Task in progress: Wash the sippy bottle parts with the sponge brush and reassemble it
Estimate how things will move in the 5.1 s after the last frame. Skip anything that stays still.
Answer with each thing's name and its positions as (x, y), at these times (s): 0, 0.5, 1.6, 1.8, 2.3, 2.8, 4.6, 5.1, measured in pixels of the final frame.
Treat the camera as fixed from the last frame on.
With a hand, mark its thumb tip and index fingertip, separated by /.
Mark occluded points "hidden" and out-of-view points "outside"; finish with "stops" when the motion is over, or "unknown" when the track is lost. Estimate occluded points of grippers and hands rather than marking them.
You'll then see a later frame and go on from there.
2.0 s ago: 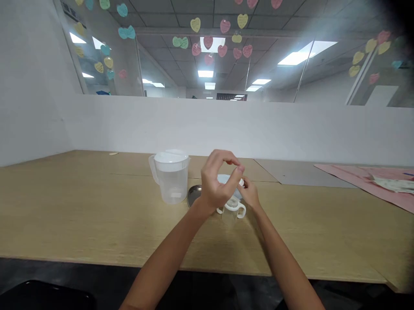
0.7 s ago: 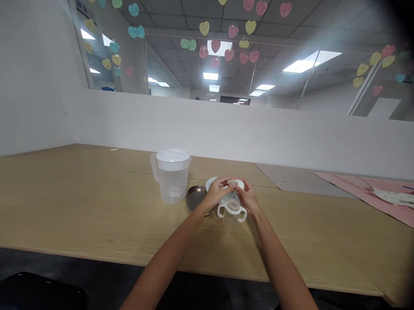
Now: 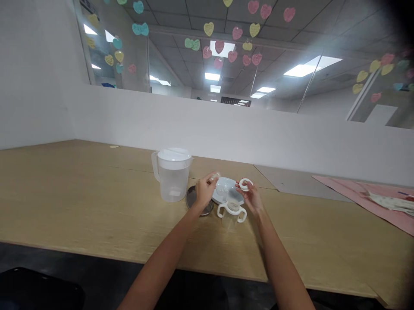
clear plastic pitcher with white lid: (174, 175) (174, 175) (188, 174) (188, 174) (190, 173) (199, 170) (175, 172) (173, 173)
yellow sponge brush with green handle: hidden (243, 186) (243, 186) (243, 186) (243, 186) (243, 186) (253, 179) (247, 178)
left hand: (218, 177)/(218, 175) (203, 179)/(198, 168) (201, 185)/(196, 169) (200, 185)/(198, 170) (201, 185)/(201, 172) (208, 186)/(194, 168) (188, 173)/(160, 168) (188, 173)/(157, 168)
right hand: (247, 183)/(242, 181) (236, 194)/(234, 196) (238, 194)/(234, 192) (238, 194)/(234, 193) (237, 193)/(234, 193) (237, 193)/(234, 193) (255, 198)/(254, 193) (252, 195)/(251, 192)

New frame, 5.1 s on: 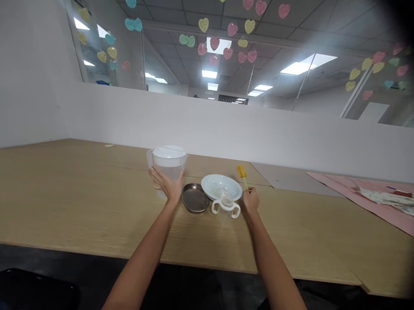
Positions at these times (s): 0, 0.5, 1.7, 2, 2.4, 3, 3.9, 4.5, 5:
yellow sponge brush with green handle: (243, 176) (241, 176) (229, 176) (229, 176) (227, 182) (235, 175) (231, 183) (226, 182) (225, 186)
clear straw with white weight: hidden hidden (211, 183) (211, 183) (210, 181) (201, 178) (197, 189) (189, 198) (189, 198)
left hand: (184, 170)/(153, 166) (224, 193)/(221, 198) (215, 185)/(207, 171) (212, 180)/(207, 173) (214, 182)/(210, 180) (201, 172)/(203, 176) (194, 188)/(196, 186) (212, 188)/(211, 188) (209, 187)/(210, 180)
right hand: (248, 192)/(247, 189) (246, 190)/(244, 188) (242, 187)/(239, 187) (241, 187)/(239, 188) (240, 189)/(239, 192) (248, 189)/(244, 189) (245, 182)/(247, 182) (244, 181)/(243, 183) (244, 181)/(243, 183)

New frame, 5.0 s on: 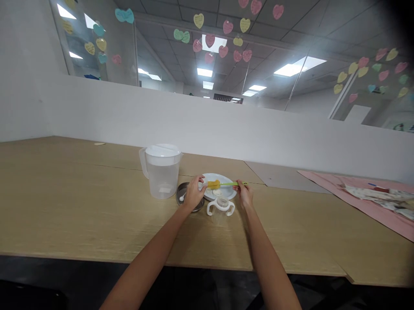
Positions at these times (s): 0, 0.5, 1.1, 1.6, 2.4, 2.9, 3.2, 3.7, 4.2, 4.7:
yellow sponge brush with green handle: (220, 185) (221, 185) (222, 186) (224, 180) (223, 186) (230, 181) (227, 179) (225, 185) (229, 183) (229, 185)
clear dome bottle cap: (202, 183) (205, 181) (207, 187) (190, 183) (184, 189) stops
clear silicone nipple: hidden hidden hidden hidden hidden (207, 186) (203, 183) (206, 181) (194, 180) (193, 186)
left hand: (204, 186)/(204, 179) (205, 186)/(204, 174) (212, 190)/(210, 181) (188, 185)/(194, 181) (207, 188)/(209, 190) (207, 187)/(209, 188) (205, 184)/(206, 181) (205, 182)/(208, 175) (195, 183)/(198, 179) (195, 186)/(195, 188)

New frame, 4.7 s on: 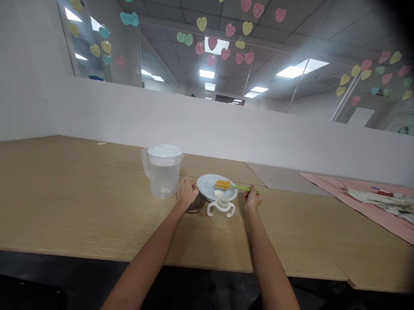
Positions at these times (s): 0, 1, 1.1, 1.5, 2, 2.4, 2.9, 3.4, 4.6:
white screw collar ring: (219, 194) (214, 196) (213, 196) (212, 194) (206, 186) (212, 190) (206, 186) (193, 190) (194, 189)
left hand: (195, 187)/(196, 189) (197, 185)/(200, 184) (210, 191)/(212, 190) (215, 196)/(214, 192) (209, 189)/(207, 181) (214, 195)/(216, 181) (208, 189)/(208, 182) (195, 194)/(195, 191) (194, 193)/(195, 188)

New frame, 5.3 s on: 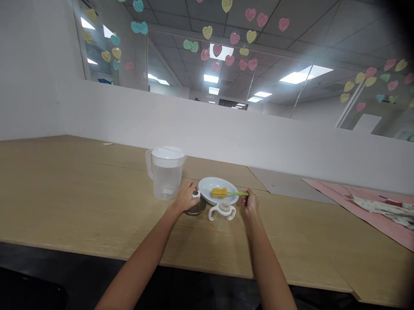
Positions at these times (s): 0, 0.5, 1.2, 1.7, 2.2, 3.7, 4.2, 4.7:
yellow sponge brush with green handle: (227, 194) (227, 194) (227, 193) (227, 193) (227, 194) (241, 181) hidden hidden
clear sippy bottle with white handles: (223, 214) (223, 214) (223, 214) (223, 214) (233, 216) (202, 184) (221, 205) (226, 215)
white screw collar ring: (196, 195) (197, 198) (200, 203) stops
left hand: (197, 197)/(198, 192) (200, 201)/(198, 194) (201, 197)/(197, 198) (223, 215)/(223, 202) (234, 228)/(231, 204) (204, 190)/(213, 183) (224, 215)/(218, 192) (229, 226)/(227, 202)
right hand: (247, 188)/(246, 192) (247, 187)/(246, 193) (247, 189)/(245, 192) (247, 188)/(246, 193) (247, 188)/(246, 194) (260, 187)/(258, 192) unknown

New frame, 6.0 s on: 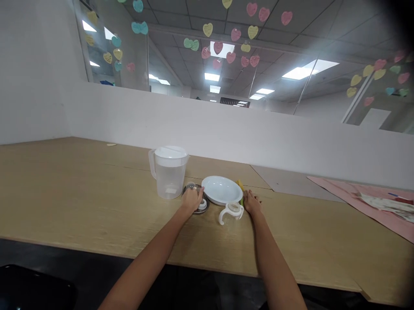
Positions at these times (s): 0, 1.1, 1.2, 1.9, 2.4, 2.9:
clear straw with white weight: hidden (200, 177) (203, 175) (215, 182) (224, 188) (223, 188)
right hand: (245, 195)/(245, 191) (254, 196)/(255, 197) (256, 198)/(257, 199) (254, 181)/(253, 178) (238, 180)/(235, 183) (235, 182)/(231, 183)

